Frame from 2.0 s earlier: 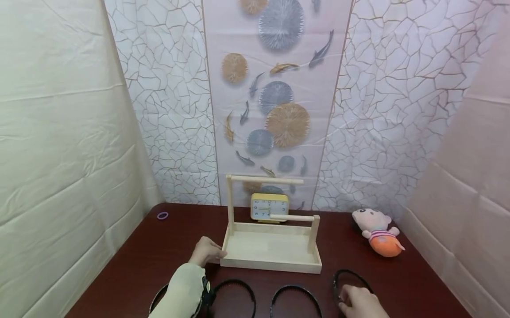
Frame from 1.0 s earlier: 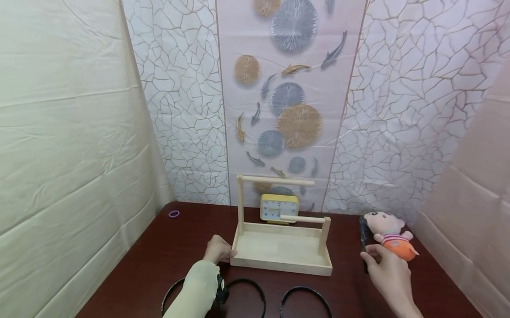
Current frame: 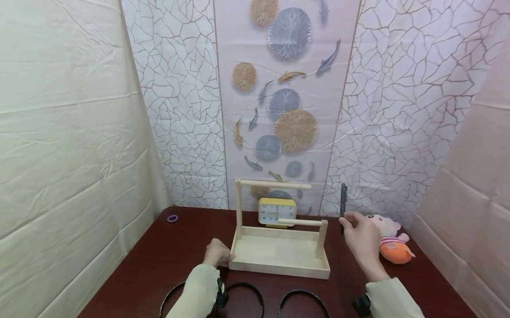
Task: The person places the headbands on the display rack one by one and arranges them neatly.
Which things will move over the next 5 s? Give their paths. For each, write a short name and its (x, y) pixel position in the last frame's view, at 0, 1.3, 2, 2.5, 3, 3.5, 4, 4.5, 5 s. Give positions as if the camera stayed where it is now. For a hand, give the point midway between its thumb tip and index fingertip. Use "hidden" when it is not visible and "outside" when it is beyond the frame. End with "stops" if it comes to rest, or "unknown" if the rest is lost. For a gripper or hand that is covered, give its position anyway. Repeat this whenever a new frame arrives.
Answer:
dark patterned headband: (343, 206) (307, 189) (287, 190) (276, 191) (264, 193) (256, 193) stops
right hand: (346, 214) (311, 198) (291, 198) (280, 199) (268, 202) (259, 203) (256, 207) (256, 211) (262, 222)

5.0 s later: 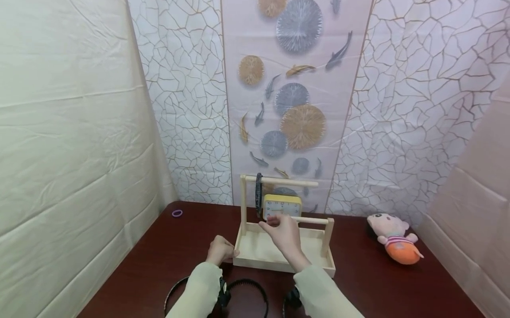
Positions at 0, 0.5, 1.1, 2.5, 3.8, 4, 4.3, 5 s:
blue speckled headband: (296, 307) (296, 307) (296, 307) (313, 299) (316, 257) (319, 250) (323, 240) (328, 201)
right hand: (267, 220) (273, 243) (281, 281) (295, 313) (315, 264) (317, 259) (319, 249) (328, 211)

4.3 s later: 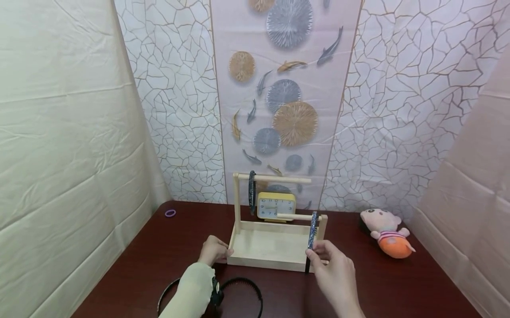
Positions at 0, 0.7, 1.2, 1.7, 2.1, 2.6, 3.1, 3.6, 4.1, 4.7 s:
blue speckled headband: (312, 240) (321, 200) (321, 189) (314, 187) (300, 185) (286, 187) (272, 190) (265, 194) stops
right hand: (313, 247) (321, 208) (322, 197) (315, 193) (302, 193) (289, 195) (275, 200) (268, 203) (266, 205) (264, 209)

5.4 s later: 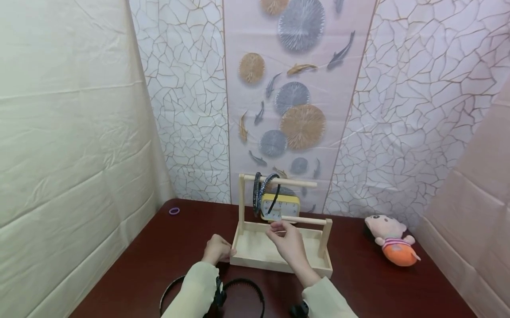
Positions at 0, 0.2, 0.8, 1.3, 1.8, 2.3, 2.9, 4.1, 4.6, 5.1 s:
black toothed headband: (241, 299) (241, 299) (241, 299) (240, 302) (242, 305) (242, 309) (256, 298) (280, 232) (286, 226) (299, 226)
right hand: (273, 227) (275, 239) (270, 288) (266, 306) (269, 308) (268, 309) (280, 294) (294, 237) (299, 232) (309, 233)

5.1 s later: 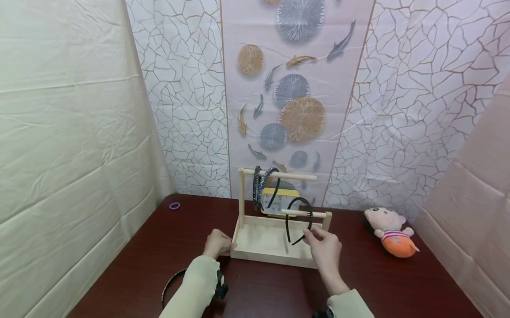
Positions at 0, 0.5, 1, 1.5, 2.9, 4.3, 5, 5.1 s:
black toothed headband: (299, 220) (309, 225) (312, 229) stops
black and silver striped headband: (185, 292) (185, 292) (185, 292) (185, 292) (185, 292) (188, 293) (217, 294) (219, 295)
right hand: (309, 226) (319, 230) (320, 235) (319, 236) (262, 295) (219, 300) (227, 305) (229, 304)

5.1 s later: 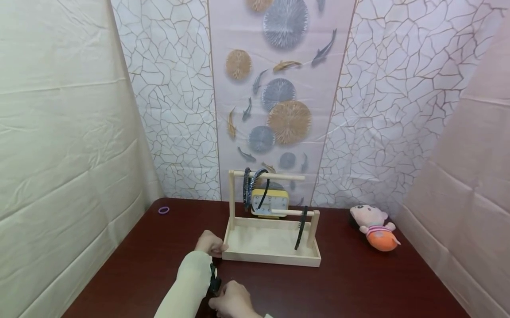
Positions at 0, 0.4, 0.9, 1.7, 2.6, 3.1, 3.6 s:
black and silver striped headband: (210, 296) (213, 302) (234, 291) (262, 236) (279, 224) (281, 225) hidden
right hand: (221, 304) (233, 308) (254, 298) (275, 245) (285, 234) (287, 235) unknown

